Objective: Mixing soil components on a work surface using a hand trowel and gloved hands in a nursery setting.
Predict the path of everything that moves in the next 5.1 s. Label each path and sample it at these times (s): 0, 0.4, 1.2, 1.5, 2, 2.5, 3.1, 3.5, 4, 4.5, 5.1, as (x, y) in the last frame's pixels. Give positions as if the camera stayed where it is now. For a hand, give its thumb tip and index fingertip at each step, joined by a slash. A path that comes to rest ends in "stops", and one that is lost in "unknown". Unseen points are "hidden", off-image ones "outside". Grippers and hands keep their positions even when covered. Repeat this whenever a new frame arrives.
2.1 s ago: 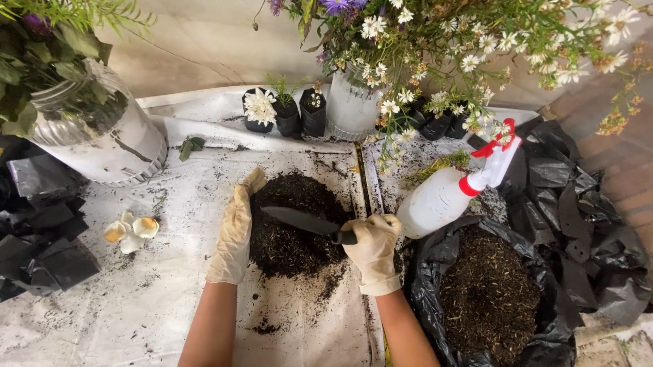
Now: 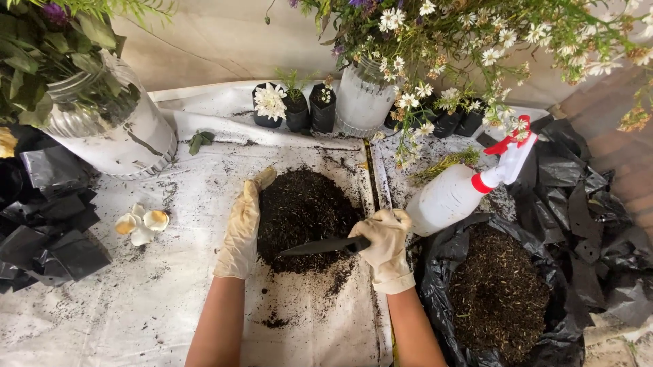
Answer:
black hand trowel: (326, 246) (318, 255) (325, 245) (325, 238) (327, 230) (329, 215) (331, 207) (337, 203) (331, 208) (340, 198) (339, 200)
left hand: (263, 181)/(264, 172) (258, 183)/(265, 171) (266, 177)/(273, 172) (265, 178)/(270, 174) (263, 189)/(260, 183) (255, 193)/(256, 182) (265, 180)/(264, 176) (268, 180)/(277, 172) (262, 191)/(271, 174) (265, 189)/(273, 174) (263, 185)/(276, 174)
right hand: (357, 224)/(362, 237) (355, 229)/(360, 237) (360, 222)/(362, 232) (363, 222)/(365, 233) (370, 221)/(367, 227) (369, 221)/(376, 218) (365, 221)/(375, 233) (379, 218)/(379, 216) (367, 219)/(370, 213) (376, 210)/(373, 208) (374, 225)/(378, 227)

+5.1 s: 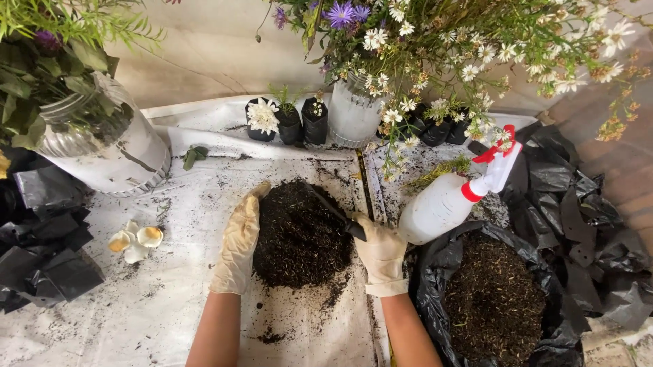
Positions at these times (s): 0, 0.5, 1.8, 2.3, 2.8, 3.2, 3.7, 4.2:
black hand trowel: (334, 210) (349, 204) (329, 224) (350, 212) (334, 194) (344, 190) (332, 202) (325, 198)
left hand: (257, 197)/(270, 186) (257, 197)/(271, 185) (256, 200)/(268, 187) (259, 201)/(266, 185) (253, 210)/(257, 196) (255, 202)/(261, 184) stops
right hand: (368, 234)/(372, 236) (373, 225)/(374, 232) (358, 223)/(362, 237) (358, 229)/(368, 234) (345, 229)/(354, 219) (352, 226)/(360, 210) (353, 233)/(345, 212) (343, 234)/(339, 222)

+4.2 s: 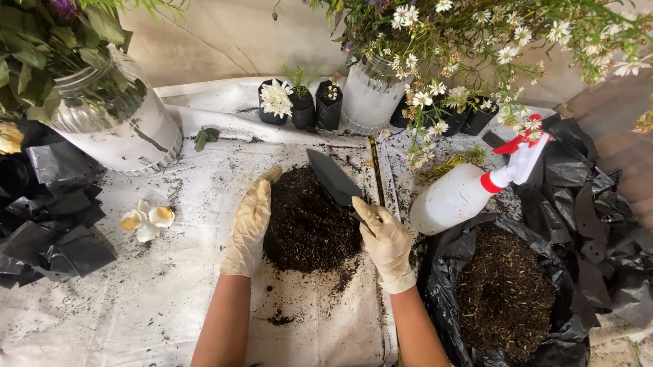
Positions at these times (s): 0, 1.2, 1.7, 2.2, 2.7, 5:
black hand trowel: (339, 183) (319, 191) (308, 198) (311, 195) (301, 207) (286, 237)
left hand: (272, 187)/(277, 167) (254, 188)/(265, 167) (247, 189)/(260, 174) (240, 189)/(262, 172) (233, 179)/(263, 161) (231, 186)/(258, 166)
right hand: (356, 220)/(353, 209) (340, 230)/(339, 212) (340, 232)/(336, 219) (339, 233)/(334, 219) (341, 239)/(326, 220) (322, 268)/(309, 250)

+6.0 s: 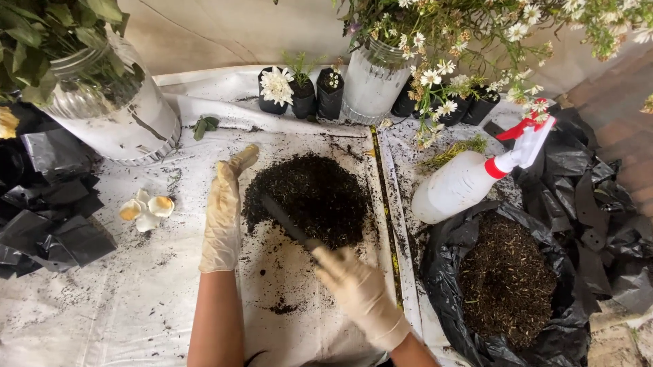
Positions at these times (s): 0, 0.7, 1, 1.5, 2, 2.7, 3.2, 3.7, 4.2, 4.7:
black hand trowel: (289, 224) (264, 195) (291, 186) (351, 168) (369, 168) (345, 166) (323, 167) (314, 173) (309, 178) (308, 176)
left hand: (222, 170)/(249, 142) (212, 172)/(247, 143) (227, 171)/(247, 144) (252, 182)/(252, 167) (267, 169)/(271, 152) (294, 171)/(282, 155) (288, 173)/(280, 151) (259, 175)/(263, 145) (259, 167)/(262, 139) (255, 171)/(263, 147)
right hand: (325, 266)/(317, 243) (280, 231)/(275, 206) (306, 217)/(307, 198) (362, 206)/(368, 198) (387, 191)/(395, 193) (360, 196)/(361, 192) (351, 202)/(351, 179) (348, 208)/(348, 182) (344, 210)/(343, 186) (341, 209)/(338, 186)

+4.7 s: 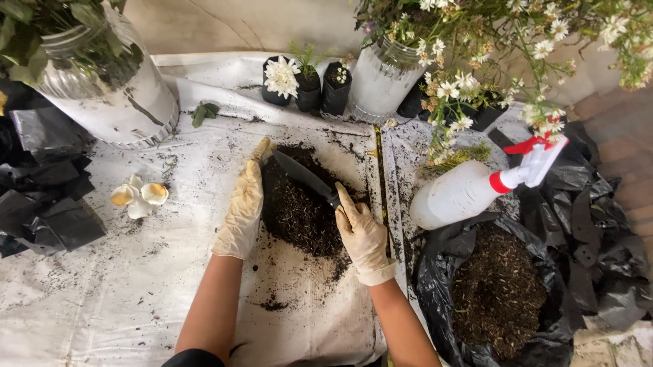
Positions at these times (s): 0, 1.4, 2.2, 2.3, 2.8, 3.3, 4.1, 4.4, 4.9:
black hand trowel: (308, 177) (321, 173) (358, 167) (358, 167) (393, 217) (354, 244) (336, 217) (377, 217) (343, 181)
left hand: (254, 168)/(263, 142) (254, 162)/(268, 135) (255, 165)/(269, 136) (257, 167)/(268, 137) (258, 165)/(269, 141) (257, 170)/(274, 149) (257, 171)/(272, 150) (256, 171)/(270, 149) (272, 172)/(278, 149)
right hand: (340, 213)/(339, 191) (351, 208)/(353, 186) (366, 205)/(379, 181) (366, 204)/(380, 180) (401, 259)/(412, 233) (353, 295)/(354, 272) (338, 264)/(358, 234) (383, 261)/(396, 235) (348, 213)/(351, 188)

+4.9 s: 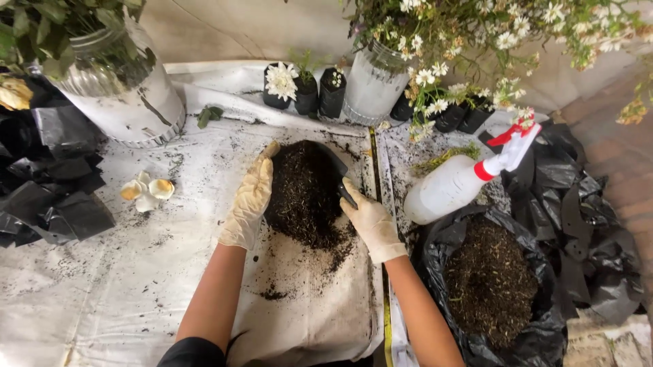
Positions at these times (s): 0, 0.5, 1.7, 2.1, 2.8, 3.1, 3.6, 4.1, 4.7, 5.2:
black hand trowel: (338, 173) (322, 175) (324, 176) (328, 174) (325, 182) (332, 178) (332, 179) (326, 184) (330, 189) (332, 193)
left hand: (270, 162)/(276, 142) (267, 164)/(271, 143) (254, 169)/(263, 149) (261, 167)/(268, 145) (254, 178)/(259, 159) (256, 179)/(256, 157) (262, 172)/(265, 152) (267, 172)/(274, 153) (272, 167)/(280, 148) (275, 168)/(283, 149)
right hand: (343, 203)/(345, 180) (384, 213)/(361, 189) (356, 202)/(361, 196) (363, 197)/(364, 196) (361, 201)/(365, 200) (367, 201)/(370, 201) (366, 201)/(366, 202) (367, 209)/(368, 204) (368, 209)/(368, 210) (372, 206)/(372, 208)

